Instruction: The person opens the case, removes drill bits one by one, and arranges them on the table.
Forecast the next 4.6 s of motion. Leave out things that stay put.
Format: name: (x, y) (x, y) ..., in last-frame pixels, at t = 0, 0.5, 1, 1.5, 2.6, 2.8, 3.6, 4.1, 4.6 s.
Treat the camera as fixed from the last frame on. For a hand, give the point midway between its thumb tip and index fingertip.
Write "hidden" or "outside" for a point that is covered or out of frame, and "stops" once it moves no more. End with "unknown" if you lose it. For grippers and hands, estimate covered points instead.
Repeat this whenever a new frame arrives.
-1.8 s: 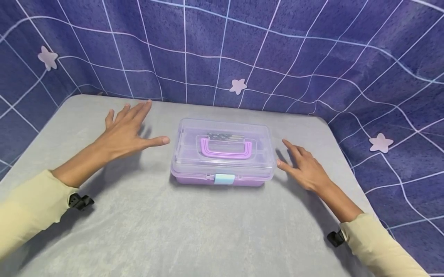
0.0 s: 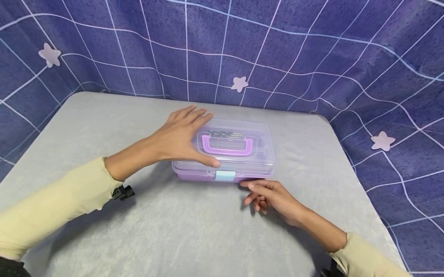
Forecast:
right hand: (241, 185) (228, 181) (223, 179) (225, 182) (246, 179) (257, 174) (272, 149) (270, 144) (272, 135)

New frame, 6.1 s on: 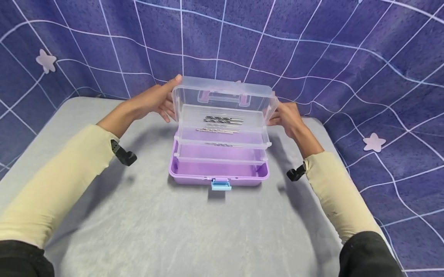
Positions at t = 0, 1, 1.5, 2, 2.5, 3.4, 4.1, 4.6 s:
left hand: (177, 93) (179, 100) (181, 106) (179, 111) (177, 111) (177, 108) (179, 111) (182, 138)
right hand: (263, 103) (252, 111) (252, 117) (252, 120) (251, 120) (253, 117) (256, 103) (250, 98)

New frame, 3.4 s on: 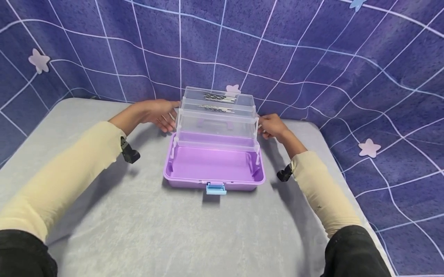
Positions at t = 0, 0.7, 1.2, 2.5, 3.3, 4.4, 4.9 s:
metal twist drill bit: hidden hidden hidden hidden (228, 96) (239, 98) (251, 100)
left hand: (175, 111) (177, 114) (179, 142) (178, 152) stops
right hand: (251, 121) (254, 107) (248, 101) (231, 100) (237, 99) (249, 101) (262, 102)

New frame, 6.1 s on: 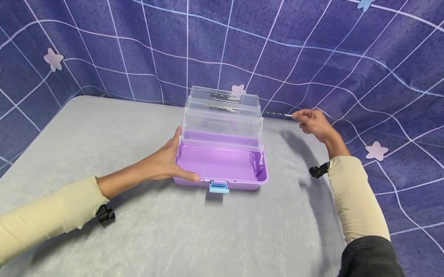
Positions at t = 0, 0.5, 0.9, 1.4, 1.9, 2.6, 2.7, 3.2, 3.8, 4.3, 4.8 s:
metal twist drill bit: (280, 115) (277, 128) stops
right hand: (288, 117) (286, 128) (284, 130) (284, 130) (284, 130) (279, 116) (277, 114) (263, 103) (245, 97) (237, 98) (236, 100)

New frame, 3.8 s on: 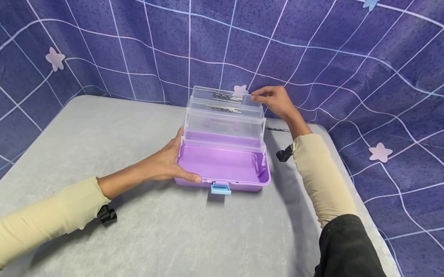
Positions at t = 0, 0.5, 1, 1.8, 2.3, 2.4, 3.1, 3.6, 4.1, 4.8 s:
metal twist drill bit: hidden hidden (228, 98) (232, 99) (237, 96) (238, 96) (245, 95) (251, 96) (258, 97) (272, 102)
right hand: (247, 97) (239, 98) (238, 100) (242, 102) (248, 98) (249, 98) (255, 97) (262, 98) (269, 100) (283, 106)

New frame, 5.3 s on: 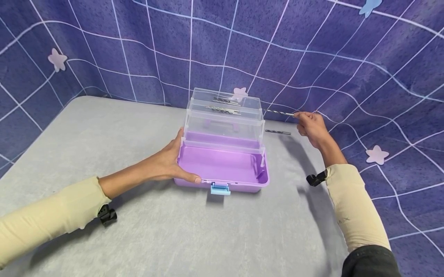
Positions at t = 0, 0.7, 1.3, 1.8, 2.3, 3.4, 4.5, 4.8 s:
metal twist drill bit: (280, 113) (279, 133) (278, 137) stops
right hand: (290, 117) (287, 136) (287, 140) (287, 139) (286, 138) (285, 124) (265, 106) (257, 103)

